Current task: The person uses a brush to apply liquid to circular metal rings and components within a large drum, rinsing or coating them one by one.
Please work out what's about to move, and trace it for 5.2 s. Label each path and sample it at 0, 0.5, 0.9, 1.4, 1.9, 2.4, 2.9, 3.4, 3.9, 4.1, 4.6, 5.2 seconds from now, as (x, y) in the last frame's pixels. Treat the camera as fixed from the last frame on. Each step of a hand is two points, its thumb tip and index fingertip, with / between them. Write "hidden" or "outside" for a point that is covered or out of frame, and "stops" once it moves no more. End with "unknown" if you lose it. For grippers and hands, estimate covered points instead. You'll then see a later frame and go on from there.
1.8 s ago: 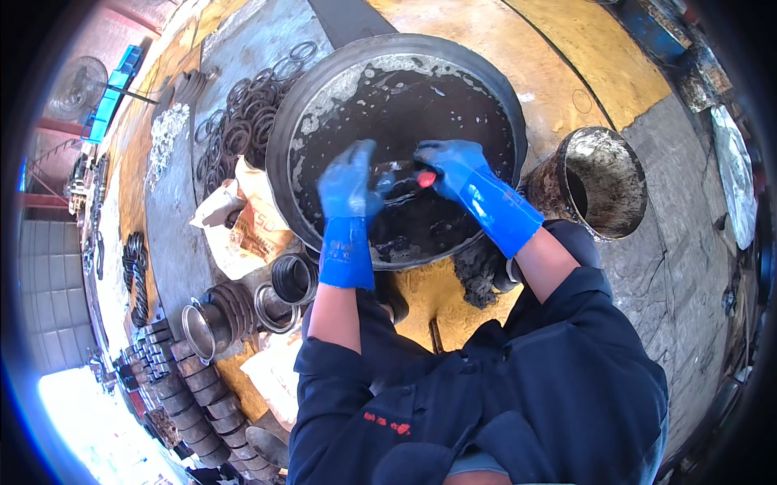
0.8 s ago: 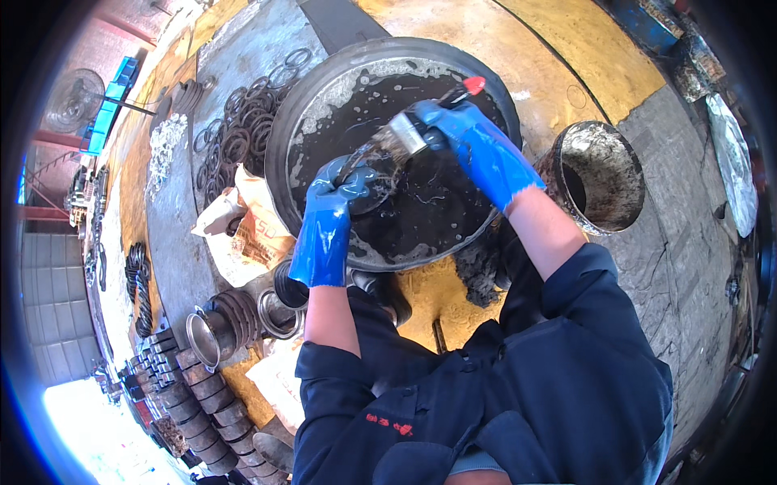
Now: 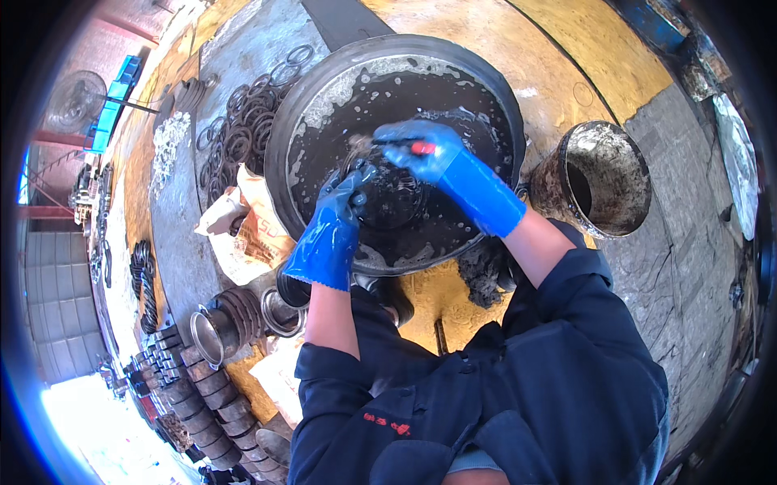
paintbrush with red-tipped black handle: (391, 145) (395, 139) (393, 134) (420, 177) (385, 150) (419, 166) (419, 158) (408, 168) (401, 134) (387, 139) (427, 157) (416, 153)
large thin metal ring: (388, 189) (373, 180) (372, 180) (355, 173) (372, 186) (364, 170) (362, 157) (386, 181) (367, 182) (373, 182) (351, 176) (357, 168)
left hand: (353, 177)/(354, 169) (350, 174)/(349, 165) (345, 171)/(345, 159) (338, 172)/(334, 158) (351, 172)/(350, 162) (348, 172)/(347, 156) (314, 171)/(324, 151) (382, 183)/(375, 158) (346, 171)/(347, 164) (348, 170)/(348, 162) (327, 169)/(326, 159) (334, 167)/(334, 152)
right hand: (384, 153)/(379, 135) (396, 151)/(391, 138) (391, 142)/(387, 129) (410, 175)/(416, 182) (386, 154)/(378, 140) (410, 168)/(421, 169) (408, 156)/(408, 159) (410, 174)/(400, 159) (395, 146)/(386, 134) (388, 146)/(377, 132) (419, 155)/(424, 152) (406, 151)/(408, 151)

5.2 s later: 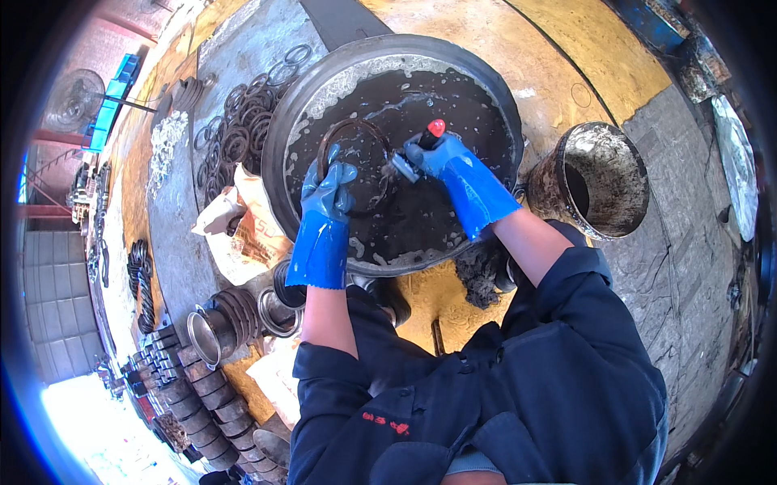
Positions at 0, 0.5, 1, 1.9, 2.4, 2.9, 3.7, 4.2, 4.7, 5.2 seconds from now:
paintbrush with red-tipped black handle: (415, 153) (402, 156) (396, 183) (403, 167) (399, 169) (411, 126) (426, 169) (402, 169) (407, 160) (423, 136)
large thin metal ring: (356, 167) (353, 175) (372, 173) (345, 170) (359, 171) (363, 177) (342, 165) (358, 168) (340, 169) (356, 168)
left hand: (333, 166)/(332, 151) (344, 168)/(340, 157) (356, 172)/(356, 157) (319, 169)/(319, 159) (338, 170)/(340, 155) (336, 175)/(340, 161) (323, 168)/(321, 154) (338, 170)/(339, 156) (316, 169)/(317, 155) (326, 170)/(333, 153)
right hand: (405, 151)/(407, 151) (395, 159)/(395, 151) (387, 180)/(388, 178) (395, 165)/(392, 159) (396, 168)/(390, 159) (405, 134)/(401, 126) (409, 168)/(414, 166) (393, 174)/(392, 161) (401, 164)/(397, 160) (419, 138)/(416, 131)

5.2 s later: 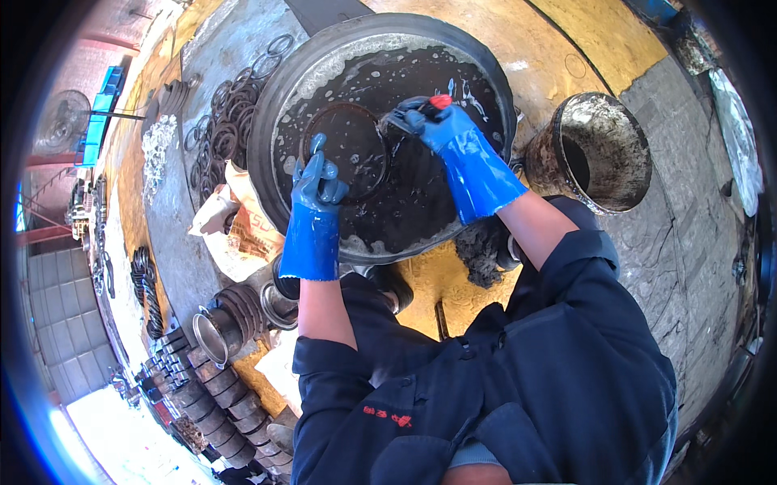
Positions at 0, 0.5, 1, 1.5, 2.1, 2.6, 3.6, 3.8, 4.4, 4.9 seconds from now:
paintbrush with red-tipped black handle: (413, 114) (404, 115) (441, 109) (404, 153) (378, 145) (444, 119) (408, 161) (401, 162) (410, 130) hidden
large thin metal ring: (345, 153) (347, 151) (367, 140) (367, 182) (385, 188) (386, 173) (378, 161) (371, 161) (364, 156) (326, 142)
left hand: (314, 157)/(320, 140) (323, 155)/(327, 138) (367, 165)/(367, 143) (330, 158)/(331, 153) (373, 174)/(373, 160) (363, 167)/(366, 158) (344, 151)/(354, 148) (342, 147)/(348, 142) (344, 148)/(347, 141) (284, 154)/(296, 141)
right hand: (409, 116)/(405, 109) (399, 115)/(399, 112) (427, 112)/(428, 109) (385, 168)/(385, 169) (371, 139)/(366, 136) (429, 116)/(437, 118) (403, 163)/(399, 163) (400, 169)/(404, 160) (400, 143)/(404, 139) unknown

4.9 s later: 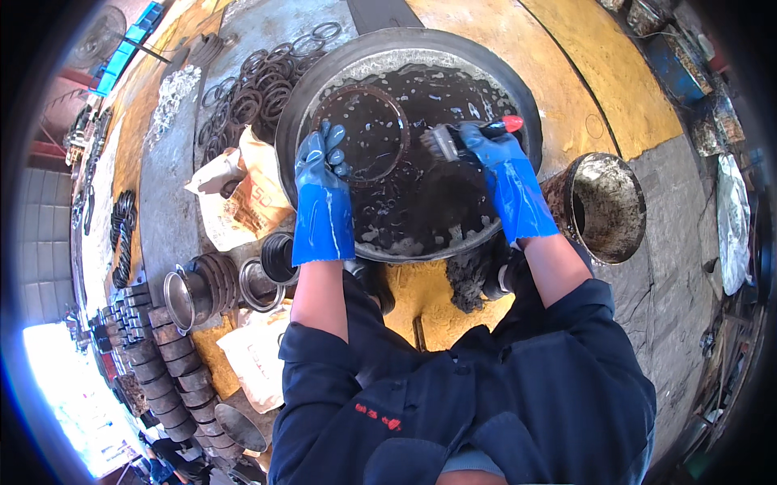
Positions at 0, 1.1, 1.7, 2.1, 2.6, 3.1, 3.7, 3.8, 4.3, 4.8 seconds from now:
paintbrush with red-tipped black handle: hidden (489, 190) (473, 197) (468, 200) (457, 213) (452, 206) (450, 198) (452, 197) (450, 176) (455, 138)
large thin metal ring: (359, 135) (415, 159) hidden hidden hidden hidden hidden hidden hidden hidden
smaller dark metal ring: hidden hidden hidden hidden hidden hidden (410, 196) (414, 195) (419, 189) (408, 179)
left hand: (317, 134)/(331, 125) (389, 178)/(391, 183) (334, 134)/(333, 134) (408, 173)/(390, 157) (415, 131)/(385, 102) (415, 154)/(409, 139) (404, 183)/(399, 168) (406, 182)/(403, 174) (406, 183)/(409, 176) (397, 184)/(397, 173)

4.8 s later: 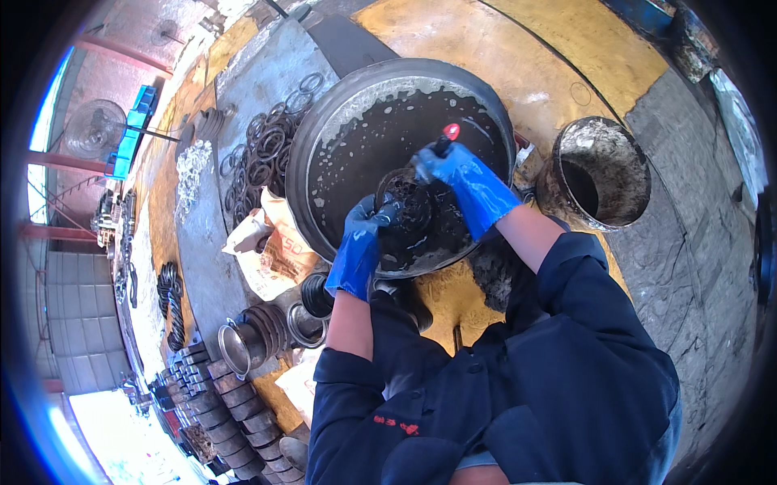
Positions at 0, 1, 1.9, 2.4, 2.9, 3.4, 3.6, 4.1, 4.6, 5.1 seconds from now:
paintbrush with red-tipped black handle: (436, 153) (411, 160) (410, 190) (435, 152) (432, 162) (428, 178) (413, 190) (420, 180) (429, 170) (424, 185)
smaller dark metal ring: (403, 201) (397, 206) (376, 188) (385, 194) (380, 189) (400, 183) (391, 188) (390, 184) (365, 167) (400, 195)
left hand: (394, 209)/(392, 199) (383, 203)/(383, 196) (360, 195)/(363, 194) (366, 200)/(370, 200) (366, 195)/(367, 194) (391, 191)/(386, 192) (382, 197)/(376, 195) (381, 195)/(374, 192) (345, 189)/(349, 184) (391, 201)/(380, 177)
right hand: (420, 156)/(420, 167) (406, 155)/(396, 168) (400, 196)/(398, 192) (425, 152)/(422, 150) (420, 161)/(419, 165) (415, 187)/(418, 190) (409, 193)/(407, 201) (406, 187)/(409, 187) (410, 169)/(418, 173) (420, 199)/(420, 187)

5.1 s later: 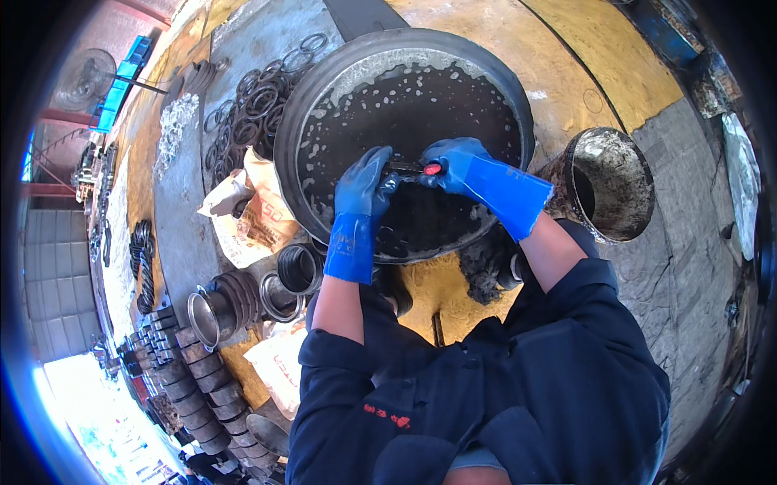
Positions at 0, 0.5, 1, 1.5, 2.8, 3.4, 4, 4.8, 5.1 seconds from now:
paintbrush with red-tipped black handle: (433, 165) (461, 142) (424, 163) (432, 160) (425, 168) (426, 139) (450, 160) (413, 142) (428, 142)
smaller dark metal ring: (406, 172) (388, 168) (386, 155) (391, 165) (410, 168) (403, 176) (388, 157) (387, 179) (388, 171)
left hand: (395, 177)/(387, 150) (371, 173)/(364, 169) (374, 168)/(370, 168) (376, 177)/(367, 178) (392, 171)/(397, 172) (385, 178)/(381, 168) (364, 163)/(365, 152) (369, 169)/(374, 159) (368, 163)/(370, 155)
right hand: (427, 179)/(427, 166) (446, 143)/(453, 136) (413, 158)/(412, 157) (424, 164)/(439, 160) (412, 175)/(412, 173) (428, 114)/(412, 121) (441, 160)/(441, 167) (402, 149)/(398, 136) (417, 145)/(420, 141)

